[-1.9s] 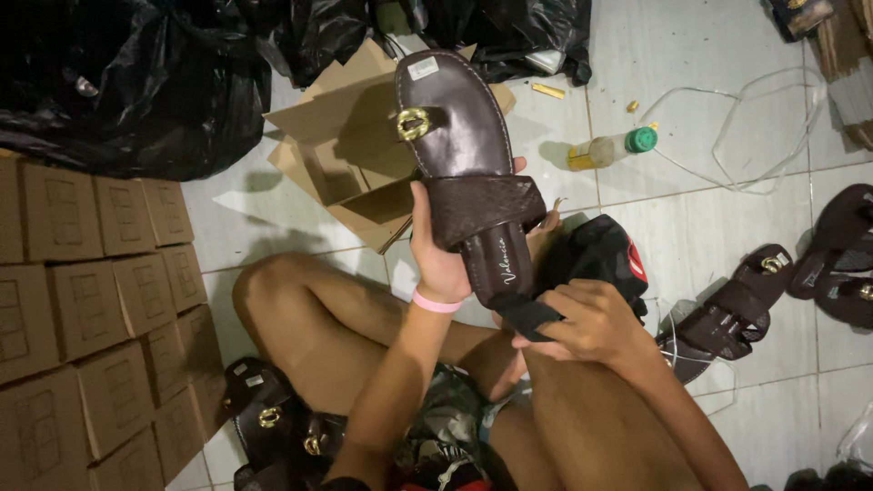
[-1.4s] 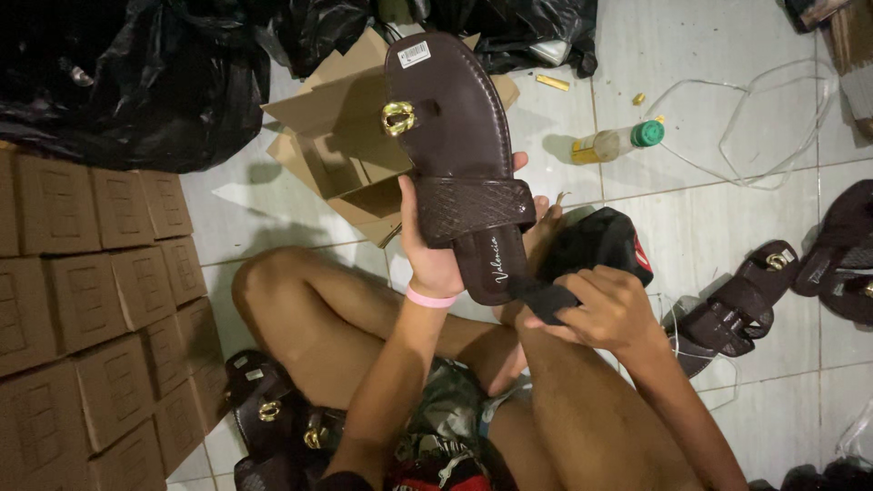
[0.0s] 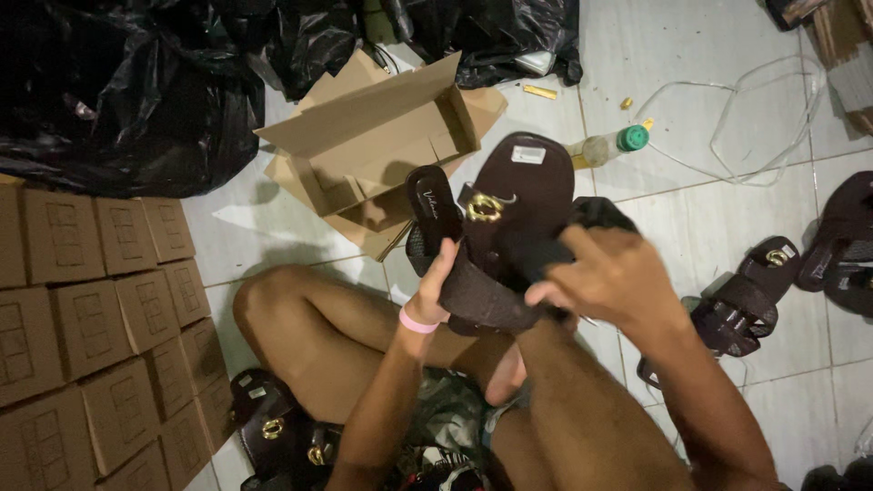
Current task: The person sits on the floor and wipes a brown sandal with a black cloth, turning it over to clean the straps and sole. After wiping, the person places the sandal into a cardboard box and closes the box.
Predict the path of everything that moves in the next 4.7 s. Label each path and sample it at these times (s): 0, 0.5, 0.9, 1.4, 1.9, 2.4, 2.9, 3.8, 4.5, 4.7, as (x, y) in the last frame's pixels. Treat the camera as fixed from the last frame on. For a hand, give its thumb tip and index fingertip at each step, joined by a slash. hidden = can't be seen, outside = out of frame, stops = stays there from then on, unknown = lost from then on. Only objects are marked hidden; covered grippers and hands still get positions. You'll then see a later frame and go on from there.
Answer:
brown sandal with gold buckle: (507, 235) (510, 240) (508, 247) (507, 254) (510, 257) (494, 275) (511, 282) (417, 387) (379, 382) (379, 382)
brown sandal with gold buckle: (432, 218) (432, 218) (432, 218) (432, 218) (432, 218) (432, 218) (432, 218) (432, 218) (471, 236) (444, 175)
black cloth: (580, 235) (583, 238) (579, 234) (576, 237) (574, 240) (590, 234) (578, 233) (588, 248) stops
left hand: (445, 243)/(494, 231) (480, 278)/(510, 246) (477, 281)/(506, 252) (484, 284)/(508, 256) (499, 297)/(516, 262) (450, 288)/(495, 275) (489, 322)/(508, 281) (433, 368)/(430, 339) (424, 254)/(420, 208) (445, 242)/(424, 194)
right hand: (529, 294)/(573, 276) (530, 308)/(570, 282) (538, 278)/(582, 261) (540, 292)/(583, 284) (541, 289)/(555, 289) (544, 274)/(595, 274) (530, 295)/(586, 276) (593, 230)/(618, 230) (604, 235)/(616, 230) (595, 252)/(601, 252)

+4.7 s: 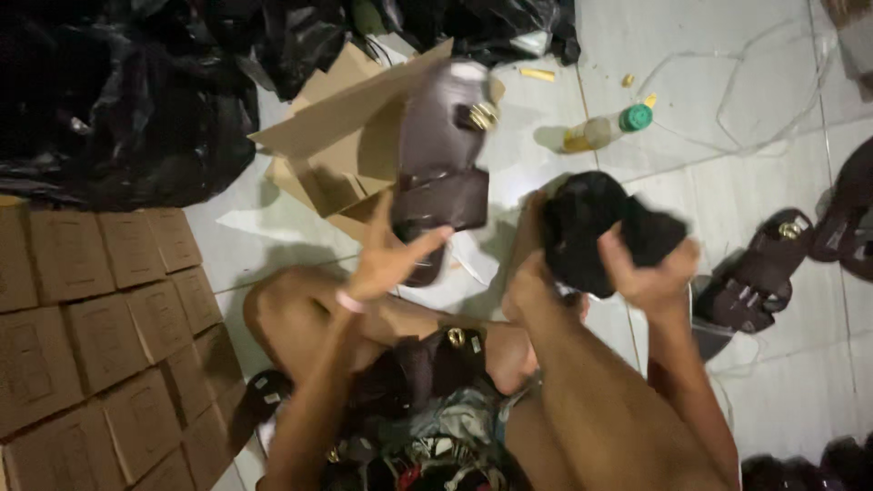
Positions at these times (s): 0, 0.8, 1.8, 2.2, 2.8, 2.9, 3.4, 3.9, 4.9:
brown sandal with gold buckle: (443, 170) (465, 171) (461, 169) (481, 174) (476, 179) (481, 180) (491, 185) (475, 179) (503, 181)
black cloth: (600, 232) (581, 232) (577, 243) (573, 231) (573, 233) (573, 232) (575, 236) (576, 239) (598, 231)
left hand: (449, 235)/(425, 187) (433, 257)/(461, 186) (403, 237)/(452, 181) (435, 235)/(484, 191) (446, 239)/(482, 199) (444, 241)/(479, 196) (428, 240)/(475, 198) (406, 225)/(468, 184) (526, 271)/(498, 222)
right hand: (602, 237)/(608, 236) (516, 285)/(540, 264) (534, 289)/(546, 292) (505, 283)/(525, 275) (513, 294)/(527, 287) (510, 293)/(527, 286) (499, 305)/(525, 294) (502, 317)/(515, 297) (530, 257)/(527, 241)

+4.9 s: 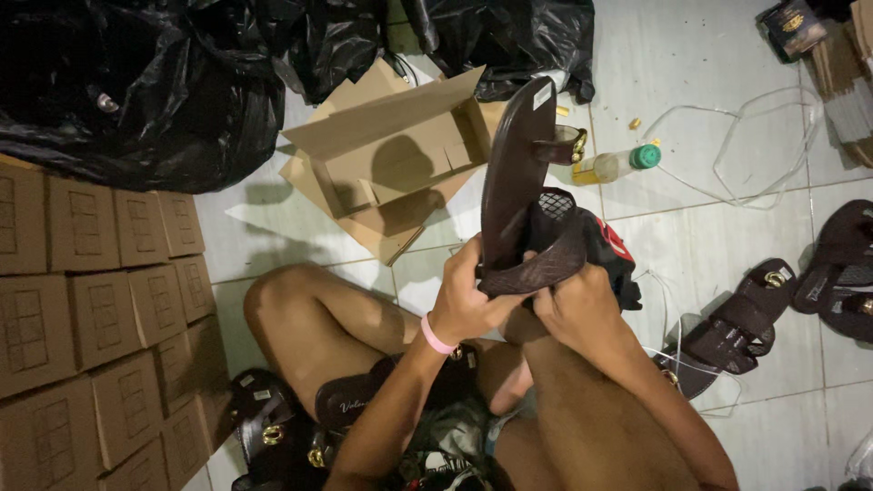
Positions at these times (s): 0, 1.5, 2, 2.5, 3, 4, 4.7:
brown sandal with gold buckle: (382, 389) (382, 389) (382, 389) (382, 389) (382, 389) (437, 391) (349, 382)
brown sandal with gold buckle: (525, 198) (496, 240) (524, 263) (518, 267) (497, 257) (407, 329) (297, 324)
black cloth: (600, 259) (578, 246) (569, 266) (573, 243) (602, 257) (587, 258) (636, 316)
left hand: (531, 290)/(507, 240) (482, 320)/(475, 249) (481, 325)/(485, 271) (462, 325)/(473, 272) (454, 311)/(452, 280) (394, 378)/(389, 323) (355, 361)/(361, 338)
right hand: (533, 279)/(531, 263) (543, 297)/(575, 273) (541, 336)/(565, 293) (522, 303)/(573, 279) (611, 250)/(626, 229) (600, 243)/(616, 237) (679, 346)/(722, 339)

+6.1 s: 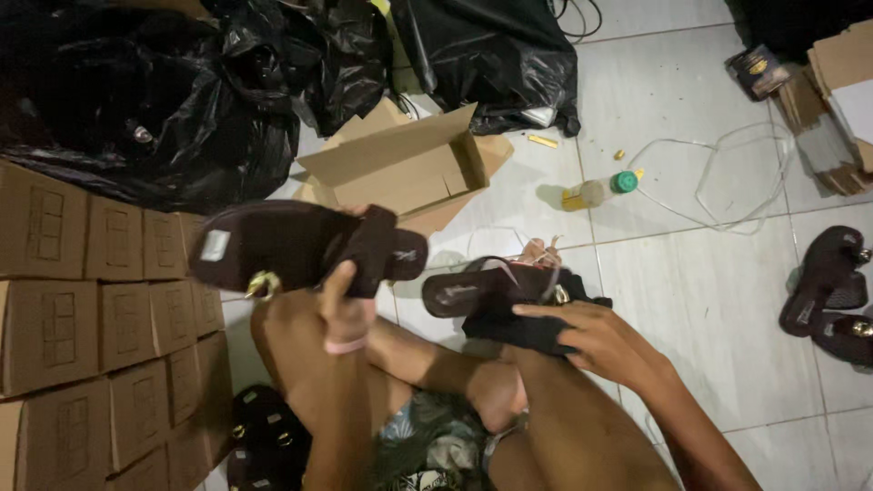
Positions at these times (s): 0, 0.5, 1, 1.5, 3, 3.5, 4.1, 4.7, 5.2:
brown sandal with gold buckle: (311, 250) (316, 274) (457, 273) (497, 281) (495, 225) (481, 227) (497, 218) (485, 220) (497, 227)
brown sandal with gold buckle: (494, 288) (466, 233) stops
black cloth: (532, 316) (770, 417) (728, 358) (664, 319) (638, 324) (636, 324) (623, 316) (611, 309) (619, 303)
left hand: (334, 276)/(347, 237) (341, 301)/(354, 260) (413, 250)/(481, 248) (456, 233)/(509, 229) (460, 219)/(511, 205) (441, 218)/(506, 198) (477, 224)/(493, 198) (470, 224)/(471, 195) (452, 225)/(512, 211)
right hand: (579, 357)/(580, 347) (538, 259)/(548, 251) (722, 257)/(733, 252) (594, 192)/(623, 181) (539, 317)/(555, 314) (543, 330)/(557, 319) (510, 324)/(540, 315) (505, 343)/(534, 333) (496, 312)/(523, 297)

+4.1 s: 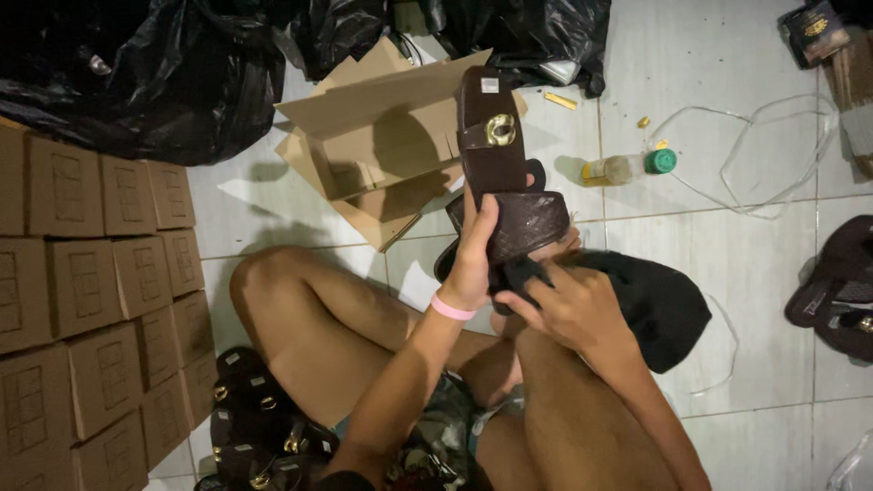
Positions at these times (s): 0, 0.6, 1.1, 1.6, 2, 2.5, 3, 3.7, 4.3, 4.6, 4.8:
brown sandal with gold buckle: (502, 184) (486, 185) (499, 192) (470, 185) (495, 202) (496, 235) (501, 261) (507, 278) (496, 298) (505, 287) (502, 289)
black cloth: (630, 303) (618, 293) (627, 288) (612, 286) (625, 286) (616, 289) (586, 274) (591, 279) (588, 270) stops
left hand: (481, 193)/(501, 164) (473, 193)/(476, 159) (453, 192)/(521, 180) (423, 184)/(503, 164) (457, 222)/(509, 207) (466, 274)/(501, 245) (467, 276)/(513, 271) (476, 311)/(511, 272) (475, 320)/(515, 286) (487, 315)/(523, 274) (487, 319)/(529, 282)
right hand: (507, 301)/(541, 295) (501, 321)/(533, 312) (494, 289)/(524, 274) (528, 318)/(564, 313) (519, 303)/(537, 294) (579, 336)/(599, 329) (547, 305)/(580, 270) (558, 316)/(588, 273) (558, 297)/(610, 273) (538, 298)/(582, 287) (564, 287)/(589, 288)

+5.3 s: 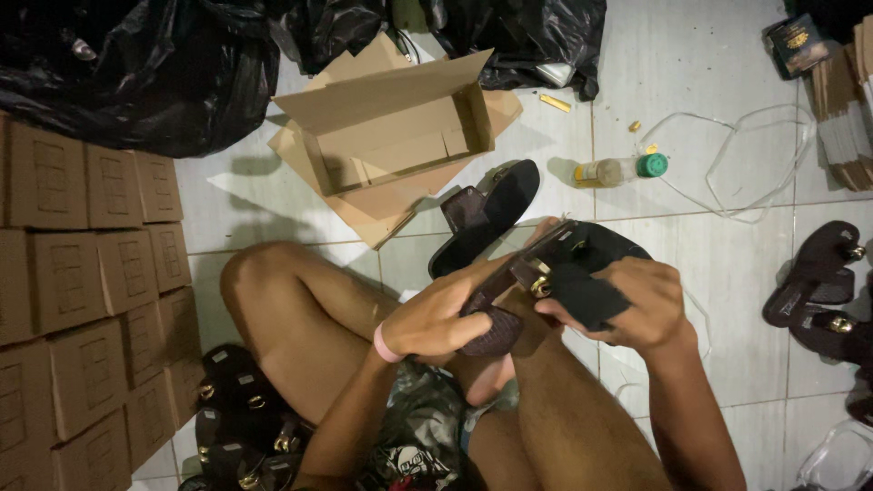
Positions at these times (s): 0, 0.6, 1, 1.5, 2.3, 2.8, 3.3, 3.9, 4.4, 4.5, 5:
brown sandal with gold buckle: (507, 289) (503, 285) (471, 281) (431, 305) (241, 430) stops
brown sandal with gold buckle: (483, 215) (483, 215) (483, 215) (483, 215) (483, 215) (487, 231) (486, 230) (499, 191) (494, 174) (489, 171) (508, 164)
black cloth: (589, 270) (583, 266) (592, 260) (588, 269) (588, 258) (594, 260) (599, 260) (597, 262) (596, 268) (597, 268) (611, 273)
plastic bottle with green cap: (619, 170) (619, 170) (619, 170) (619, 170) (610, 174) (654, 187) (677, 178) (629, 163) stops
left hand: (489, 319)/(526, 258) (486, 314)/(513, 245) (444, 284)/(502, 285) (409, 313)/(428, 305) (441, 277)/(395, 231) (450, 281)/(440, 259) (474, 284)/(467, 256) (443, 240)/(484, 218) (409, 236)/(473, 198) (408, 237)/(472, 198) (424, 254)/(472, 198)
right hand: (542, 296)/(576, 289) (528, 303)/(578, 298) (534, 291)/(581, 284) (525, 319)/(551, 300) (618, 173)/(652, 168) (707, 188)/(724, 195) (736, 180)/(765, 194) (663, 203)/(674, 191) (511, 282)/(535, 272) (505, 285)/(529, 272) (510, 247)/(529, 244)

